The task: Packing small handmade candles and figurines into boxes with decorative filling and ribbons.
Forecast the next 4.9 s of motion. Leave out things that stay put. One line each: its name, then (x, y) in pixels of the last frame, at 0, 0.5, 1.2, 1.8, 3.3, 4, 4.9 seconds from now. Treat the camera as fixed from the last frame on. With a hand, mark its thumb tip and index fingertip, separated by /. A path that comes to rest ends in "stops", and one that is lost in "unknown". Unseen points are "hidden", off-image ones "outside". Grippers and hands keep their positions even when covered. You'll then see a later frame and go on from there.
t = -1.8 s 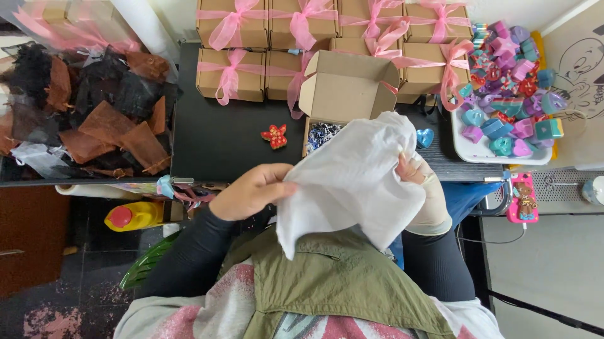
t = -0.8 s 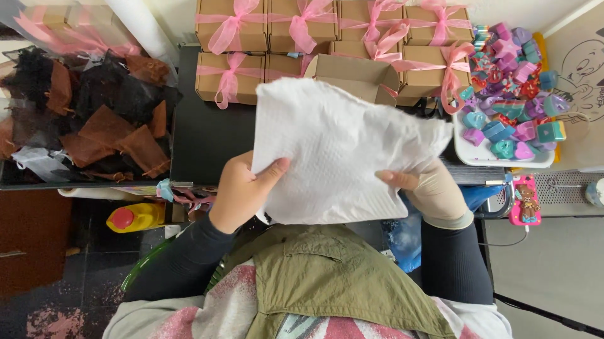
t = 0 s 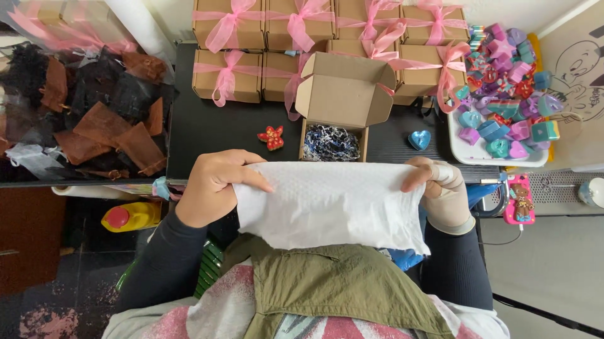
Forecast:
white paper towel: (330, 202) (313, 217) (346, 167) (337, 200) (392, 242) (475, 200) (390, 185)
blue heart candle: (420, 139) (420, 139) (420, 139) (420, 139) (420, 139) (448, 138) (369, 178)
left hand: (238, 187)/(268, 183) (292, 192)/(302, 201) (332, 180)/(334, 158) (297, 189)/(313, 196) (367, 211)/(383, 211) (439, 153)/(438, 135) (372, 200)/(374, 145)
right hand: (410, 181)/(409, 190) (352, 219)/(335, 165) (366, 181)/(362, 165) (396, 210)/(372, 130) (395, 251)/(406, 242) (464, 201)/(485, 198) (377, 175)/(384, 173)

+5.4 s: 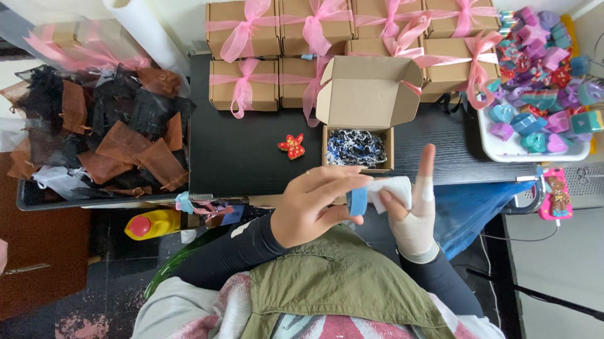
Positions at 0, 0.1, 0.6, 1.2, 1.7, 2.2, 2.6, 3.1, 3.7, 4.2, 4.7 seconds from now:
white paper towel: (391, 192) (391, 190) (377, 201) (455, 173) hidden hidden hidden (404, 170) (363, 174) (383, 178) (372, 186)
blue heart candle: (358, 201) (373, 214) (389, 190) (331, 171) (252, 159) (251, 149) stops
small purple figurine: (501, 131) (501, 131) (501, 131) (501, 131) (501, 131) (500, 124) (382, 189) (360, 180) (346, 174) (370, 199) (358, 205)
left hand: (359, 220)/(365, 179) (368, 231)/(385, 198) (379, 216)/(402, 179) (336, 191)/(329, 149) (261, 166)/(247, 146) (257, 149)/(235, 124) (366, 224)/(380, 165) (355, 199)/(357, 156) (353, 189)/(345, 161) (361, 205)/(376, 188) (354, 210)/(362, 193)
right hand: (389, 201)/(434, 156) (382, 194)/(397, 155) (382, 199)/(366, 173) (418, 182)/(428, 189) (476, 148)/(501, 133) (486, 139)/(505, 133) (385, 196)/(388, 184) (390, 167)/(418, 157) (360, 206)/(358, 196) (399, 186)/(369, 155) (370, 203)/(358, 173)

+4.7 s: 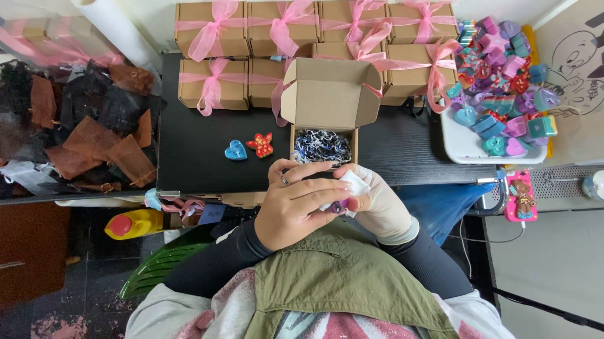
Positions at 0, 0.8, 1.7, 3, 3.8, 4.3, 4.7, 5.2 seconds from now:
white paper towel: (352, 186) (399, 140) (421, 133) stops
small purple figurine: (339, 205) (202, 173) (215, 150) stops
pale grey organza pouch: hidden hidden hidden hidden hidden (65, 56) (227, 119) (295, 198)
black organza pouch: hidden hidden hidden (65, 96) hidden hidden (184, 162) (256, 187)
left hand: (337, 210)/(344, 193) (213, 181)/(193, 157) (146, 134)/(132, 115) (74, 93)/(71, 87) (128, 93)/(116, 90) (56, 87)/(27, 67) (201, 138)/(191, 134) (278, 169)/(275, 159)
right hand: (353, 202)/(340, 173) (378, 164)/(400, 140) (394, 150)/(402, 132) (384, 146)/(389, 134) (381, 145)/(387, 135) (383, 145)/(389, 136) (377, 161)/(380, 156) (319, 192)/(316, 188)

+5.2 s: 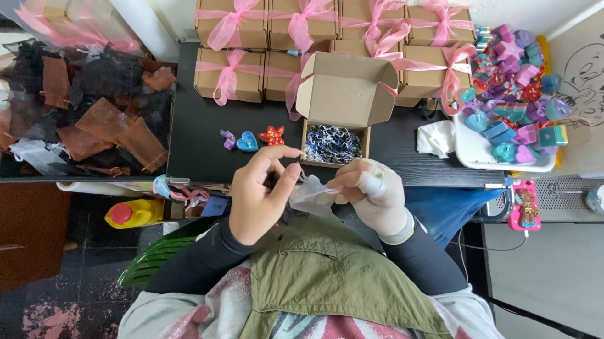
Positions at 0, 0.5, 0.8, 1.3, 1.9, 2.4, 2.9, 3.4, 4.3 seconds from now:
blue heart candle: (247, 142) (247, 142) (247, 142) (247, 142) (247, 145) (295, 155) (327, 186) (329, 185) (336, 183)
pale grey organza pouch: (311, 195) (297, 213) (301, 221) (286, 226) (237, 200) (260, 186) (307, 186) (322, 184) (334, 186)
left hand: (297, 165)/(295, 154) (275, 175)/(316, 205) (311, 232)/(315, 217) (298, 242)/(296, 233) (243, 188)/(229, 190) (260, 178)/(251, 179) (302, 195)/(299, 171) (325, 194)/(313, 177) (347, 211)/(323, 182)
right hand: (334, 190)/(332, 187) (326, 203)/(335, 196) (325, 210)/(332, 207) (306, 199)/(311, 193) (255, 155)/(248, 132) (299, 167)/(294, 132) (321, 208)/(325, 170) (318, 210)/(323, 169) (337, 202)/(354, 189)

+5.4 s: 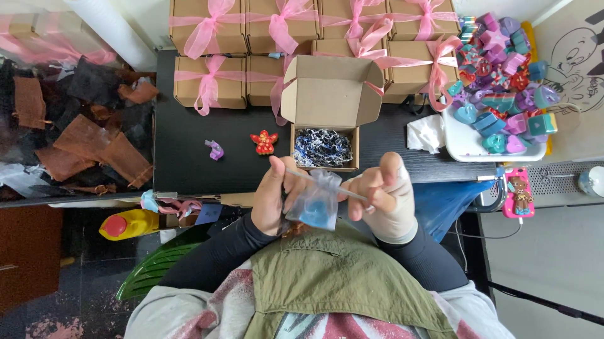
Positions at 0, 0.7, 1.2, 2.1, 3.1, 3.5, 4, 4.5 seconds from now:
blue heart candle: (315, 213) (332, 215) (336, 178) (338, 140) (342, 136) stops
red and yellow flower candle: (264, 141) (264, 141) (264, 141) (264, 141) (294, 162) (343, 176) (358, 215) (347, 201)
pale grey organza pouch: (315, 202) (331, 206) (336, 174) (334, 139) (337, 135) stops
black organza pouch: hidden hidden hidden hidden hidden (298, 191) (322, 166) (321, 174)
brown organza pouch: (293, 229) hidden hidden hidden hidden hidden (302, 194) hidden
left hand: (268, 158)/(288, 187) (333, 197)/(337, 196) (327, 172)/(335, 153) (309, 171)/(313, 167) (308, 180)/(289, 146) (328, 194)/(310, 149) (302, 158)/(309, 150) (323, 183)/(313, 163)
right hand: (368, 192)/(382, 182) (367, 165)/(377, 164) (343, 177)/(341, 167) (339, 133)/(356, 118) (330, 183)/(337, 151) (332, 205)/(327, 155) (347, 249)/(345, 199) (340, 232)/(336, 189)

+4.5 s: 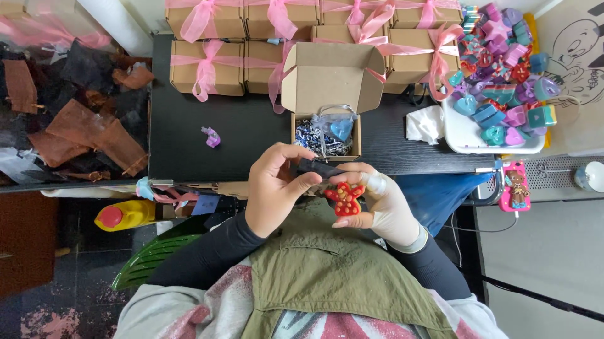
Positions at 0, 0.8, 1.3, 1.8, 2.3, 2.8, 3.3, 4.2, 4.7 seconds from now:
red and yellow flower candle: (344, 198) (395, 240) (348, 224) (335, 221) (354, 231) (349, 186) (341, 192) (324, 184) (312, 212)
black organza pouch: (318, 169) (318, 194) (326, 204) (315, 191) (308, 196) (319, 188) (321, 188) (316, 187) (316, 205)
left hand: (321, 179)/(310, 158) (295, 175)/(294, 170) (312, 183)/(311, 179) (295, 188)/(322, 153) (310, 221)/(332, 190) (319, 202)/(331, 162) (336, 209)/(337, 157) (340, 213)/(336, 164) (315, 179)/(333, 189)
right hand: (337, 229)/(334, 185) (401, 268)/(361, 226) (345, 257)/(335, 212) (334, 243)/(327, 208) (354, 261)/(338, 220) (343, 215)/(363, 173) (334, 228)/(355, 176) (334, 209)/(343, 193) (329, 216)/(344, 202)

